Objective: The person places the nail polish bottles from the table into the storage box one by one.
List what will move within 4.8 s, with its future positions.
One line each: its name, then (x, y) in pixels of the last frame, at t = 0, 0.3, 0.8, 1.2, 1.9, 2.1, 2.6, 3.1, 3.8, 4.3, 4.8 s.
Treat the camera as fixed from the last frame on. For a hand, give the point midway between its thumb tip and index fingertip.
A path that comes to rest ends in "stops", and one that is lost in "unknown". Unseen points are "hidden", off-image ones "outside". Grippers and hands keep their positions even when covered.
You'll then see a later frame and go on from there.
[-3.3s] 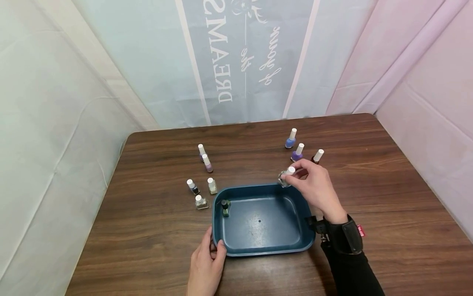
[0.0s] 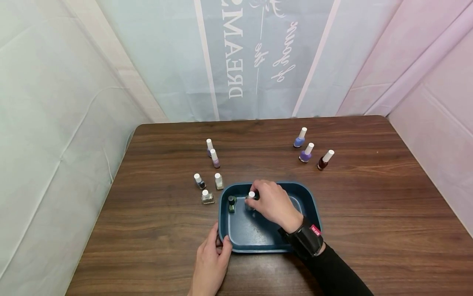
right hand: (252, 202) (251, 202) (252, 202) (253, 203) (251, 204) (251, 204) (251, 204) (255, 201) (268, 193) (304, 169) (329, 159)

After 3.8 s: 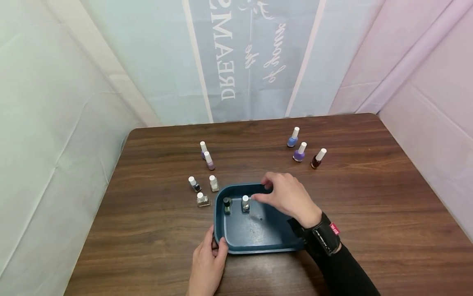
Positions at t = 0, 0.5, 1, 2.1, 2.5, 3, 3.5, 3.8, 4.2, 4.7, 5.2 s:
right hand: (262, 193) (296, 168) (321, 157) (329, 155) (326, 155) stops

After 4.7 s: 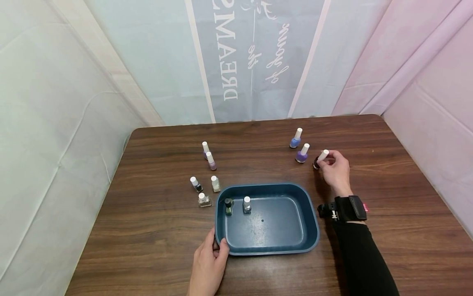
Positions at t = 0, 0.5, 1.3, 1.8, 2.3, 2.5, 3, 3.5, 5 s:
dark red nail polish bottle with white cap: (321, 160) (321, 159) (320, 157) (320, 154) (319, 150) (317, 150) (312, 151) (306, 154) (278, 172)
right hand: (327, 158) (328, 157) (326, 154) (326, 151) (325, 148) (323, 148) (318, 148) (312, 153) (283, 172)

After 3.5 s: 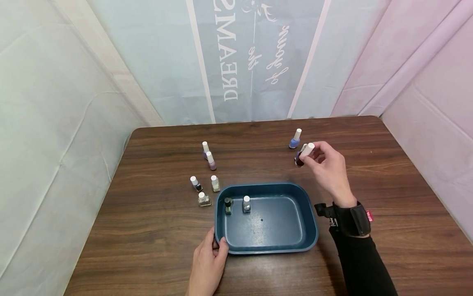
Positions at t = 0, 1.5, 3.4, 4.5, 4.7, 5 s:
dark red nail polish bottle with white cap: (305, 154) (278, 172) (266, 197) stops
right hand: (311, 153) (282, 172) (269, 199) (267, 202) stops

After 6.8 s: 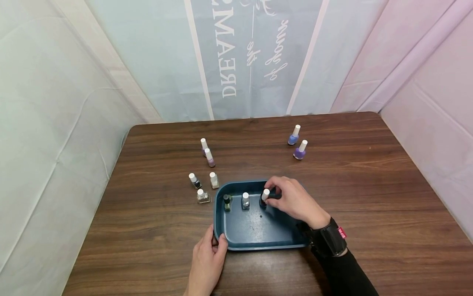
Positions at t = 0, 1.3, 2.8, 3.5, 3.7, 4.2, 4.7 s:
right hand: (270, 198) (300, 167) (309, 148) stops

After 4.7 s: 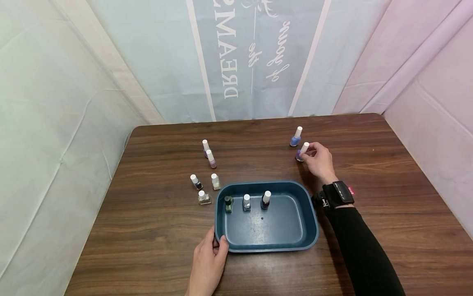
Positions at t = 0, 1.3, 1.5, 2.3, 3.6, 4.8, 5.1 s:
deep purple nail polish bottle with white cap: (302, 152) (301, 151) (302, 151) (302, 153) (299, 171) (293, 189) (291, 192)
right hand: (309, 151) (308, 150) (307, 151) (308, 153) (304, 173) (297, 192) (295, 196)

